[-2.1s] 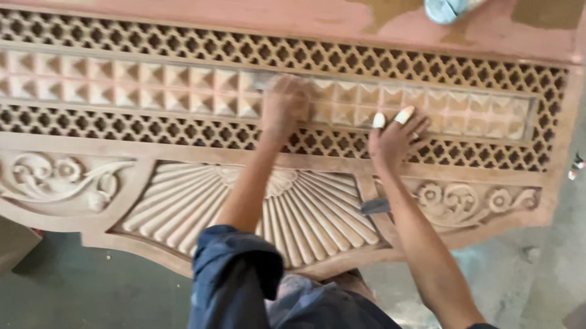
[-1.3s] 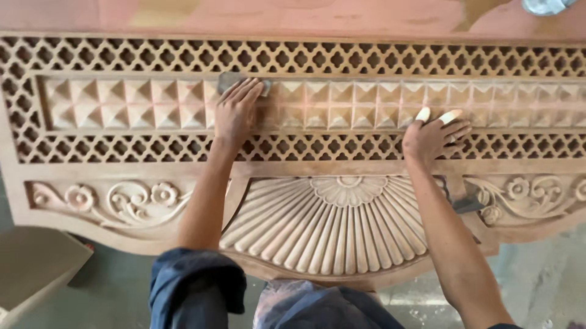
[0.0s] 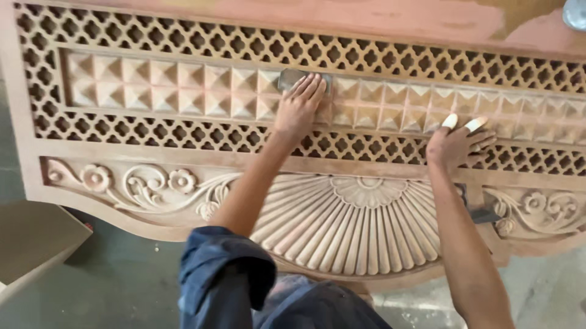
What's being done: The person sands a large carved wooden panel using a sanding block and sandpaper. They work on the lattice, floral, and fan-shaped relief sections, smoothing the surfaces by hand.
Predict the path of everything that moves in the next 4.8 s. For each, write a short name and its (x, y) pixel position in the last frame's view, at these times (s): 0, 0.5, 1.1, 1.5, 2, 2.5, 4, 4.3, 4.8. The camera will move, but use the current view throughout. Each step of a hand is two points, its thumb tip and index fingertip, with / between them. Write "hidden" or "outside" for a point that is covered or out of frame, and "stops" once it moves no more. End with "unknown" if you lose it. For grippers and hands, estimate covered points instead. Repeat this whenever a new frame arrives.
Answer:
folded gray-blue sandpaper: (303, 82) (324, 94) (272, 128) (214, 148) (197, 103) (204, 85) (214, 79) (183, 70) (167, 52)
left hand: (309, 101)/(313, 82) (316, 93)/(324, 85) (268, 129)/(266, 114) (208, 163)/(207, 153) (198, 113)/(202, 107) (211, 101)/(211, 78) (227, 101)/(211, 79) (196, 93)/(206, 73) (199, 62)/(200, 54)
right hand: (452, 115)/(488, 122) (453, 117)/(486, 123) (395, 134)/(433, 131) (344, 127)/(382, 125) (342, 128)/(378, 127) (343, 127)/(380, 127) (348, 124)/(383, 125) (351, 123)/(385, 123) (354, 120)/(391, 120)

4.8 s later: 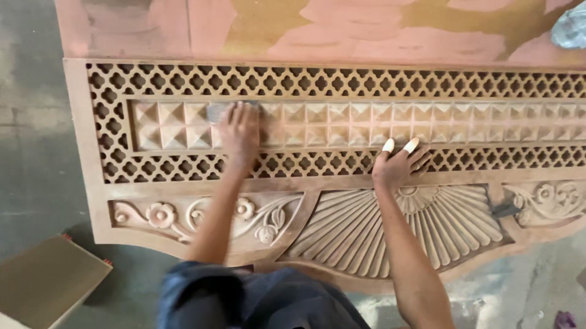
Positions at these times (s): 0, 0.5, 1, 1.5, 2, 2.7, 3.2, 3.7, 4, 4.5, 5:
folded gray-blue sandpaper: (233, 111) (255, 119) (243, 120) (215, 133) (195, 129) (156, 142) (182, 130) (180, 130) (191, 136) (210, 157) (249, 191)
left hand: (261, 115)/(260, 109) (277, 132)/(278, 117) (268, 127)/(266, 117) (233, 134)/(235, 127) (213, 131)/(219, 126) (182, 141)/(176, 133) (178, 144)/(173, 130) (169, 141)/(168, 127) (192, 146)/(189, 134) (206, 165)/(198, 148) (252, 204)/(244, 191)
right hand: (392, 143)/(423, 138) (386, 141)/(416, 136) (355, 147)/(388, 143) (355, 152)/(389, 151) (356, 151)/(380, 156) (354, 157)/(380, 160) (355, 154)/(361, 164) (357, 151)/(375, 158) (357, 151)/(378, 157) (353, 163)/(384, 156) (285, 200)/(289, 179)

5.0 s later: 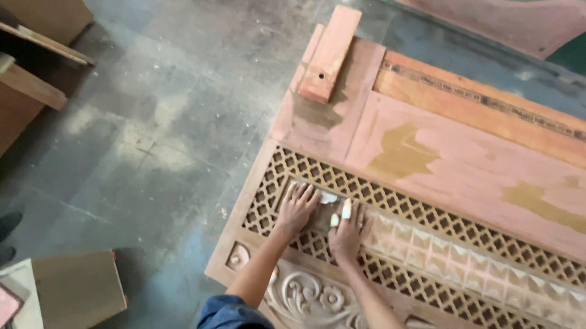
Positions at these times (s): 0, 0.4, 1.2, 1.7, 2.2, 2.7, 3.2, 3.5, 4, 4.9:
folded gray-blue sandpaper: (319, 196) (312, 194) (343, 177) (357, 281) outside (230, 285) (312, 236) (349, 214) (396, 186) (434, 240)
left hand: (314, 207)/(316, 193) (305, 202)/(313, 186) (339, 185)/(342, 166) (356, 286)/(361, 281) outside (232, 273)/(236, 270) (251, 212)/(266, 207) (330, 168)/(348, 173) (388, 200)/(395, 210) (424, 248)/(426, 256)
right hand: (338, 221)/(351, 206) (336, 217)/(347, 200) (367, 224)/(384, 219) (392, 285)/(390, 273) outside/(331, 320) (242, 275)/(242, 262) (297, 233)/(301, 224) (346, 239)/(356, 237) (395, 274)/(404, 278) (425, 320)/(431, 325)

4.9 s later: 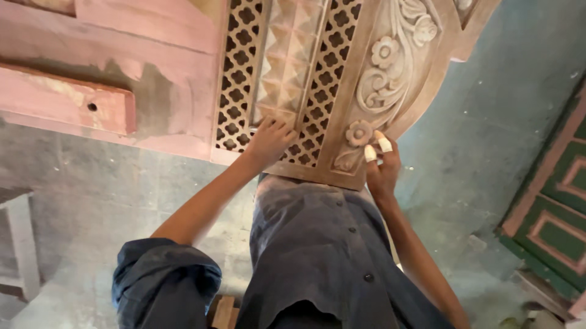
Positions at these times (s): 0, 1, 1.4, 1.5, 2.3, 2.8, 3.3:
folded gray-blue sandpaper: (266, 130) (247, 127) hidden hidden hidden (276, 101) (301, 81)
left hand: (280, 143)/(290, 134) (275, 123)/(279, 116) (287, 120)/(294, 114) (301, 119)/(307, 116) (303, 127)/(311, 121) (279, 101)/(278, 105) (302, 80)/(306, 83)
right hand: (369, 148)/(376, 132) (368, 124)/(373, 107) (339, 123)/(334, 103) (336, 122)/(331, 98) (341, 129)/(339, 107) (333, 121)/(336, 106) (308, 108)/(303, 98)

